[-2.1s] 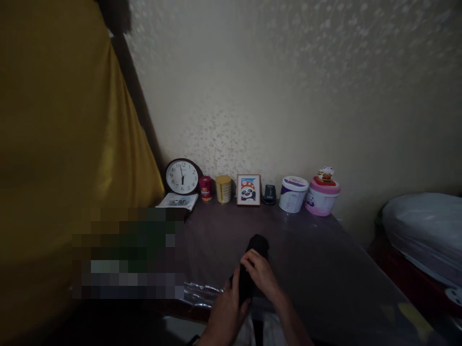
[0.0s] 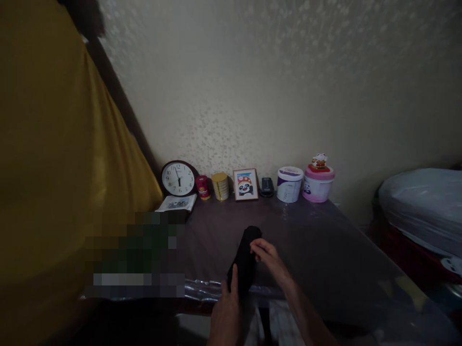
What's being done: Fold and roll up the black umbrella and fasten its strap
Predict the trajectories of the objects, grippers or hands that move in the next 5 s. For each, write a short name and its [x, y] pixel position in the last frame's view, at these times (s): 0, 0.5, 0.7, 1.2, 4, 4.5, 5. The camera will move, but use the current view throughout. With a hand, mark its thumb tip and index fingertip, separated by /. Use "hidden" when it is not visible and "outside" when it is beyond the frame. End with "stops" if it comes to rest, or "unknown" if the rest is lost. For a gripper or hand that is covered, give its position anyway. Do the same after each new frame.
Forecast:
black folding umbrella: [244, 262] [246, 264] [245, 263] [235, 267] hidden [249, 252] [255, 255]
left hand: [231, 302]/[234, 266] [236, 302]/[233, 267] [238, 300]/[230, 266] [227, 283]/[220, 273] unknown
right hand: [251, 246]/[250, 249] [266, 252]/[261, 251] [265, 252]/[260, 253] [283, 252]/[278, 252] unknown

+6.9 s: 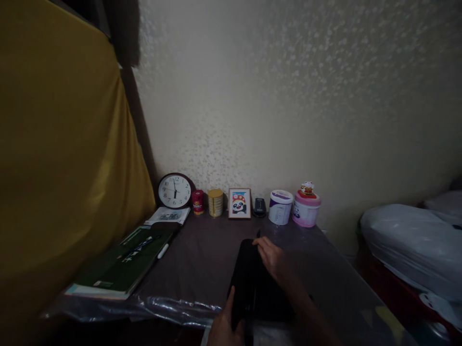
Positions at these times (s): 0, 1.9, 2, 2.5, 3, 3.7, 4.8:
right hand: [259, 247]/[252, 246] [244, 244]/[240, 243] [240, 251]/[236, 250] [280, 257]/[279, 255] [278, 277]/[277, 274] [234, 263]/[236, 250] [236, 266]/[231, 271]

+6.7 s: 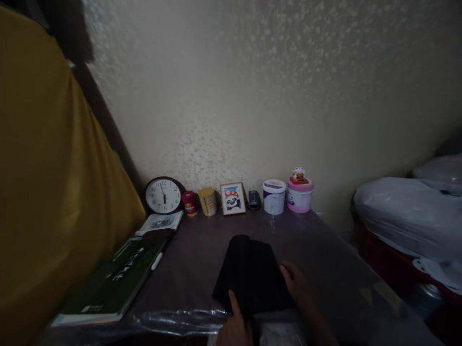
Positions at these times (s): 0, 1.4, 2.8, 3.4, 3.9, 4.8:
left hand: [242, 322]/[228, 293] [241, 324]/[229, 293] [240, 306]/[247, 284] [239, 307]/[246, 282] [238, 319]/[242, 284] [234, 321]/[231, 282]
right hand: [283, 266]/[280, 264] [251, 248]/[250, 243] [238, 266]/[233, 269] [235, 247]/[231, 243] [235, 261]/[229, 260] [244, 272]/[243, 259]

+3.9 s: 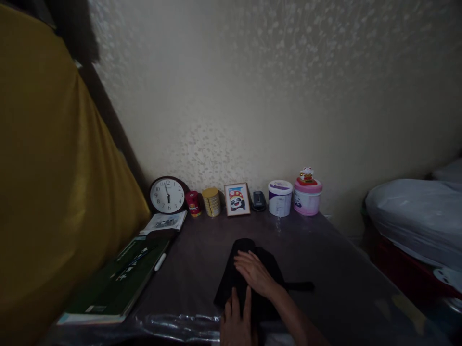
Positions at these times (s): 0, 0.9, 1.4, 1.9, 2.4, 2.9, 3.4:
left hand: [242, 327]/[247, 290] [239, 330]/[235, 288] [241, 334]/[234, 288] [238, 334]/[235, 289] [237, 331]/[232, 287] [236, 334]/[232, 288] [235, 333]/[235, 297]
right hand: [240, 265]/[233, 264] [249, 278]/[248, 263] [259, 258]/[255, 250] [278, 268]/[276, 266] [279, 265]/[275, 263] [268, 257]/[263, 255] unknown

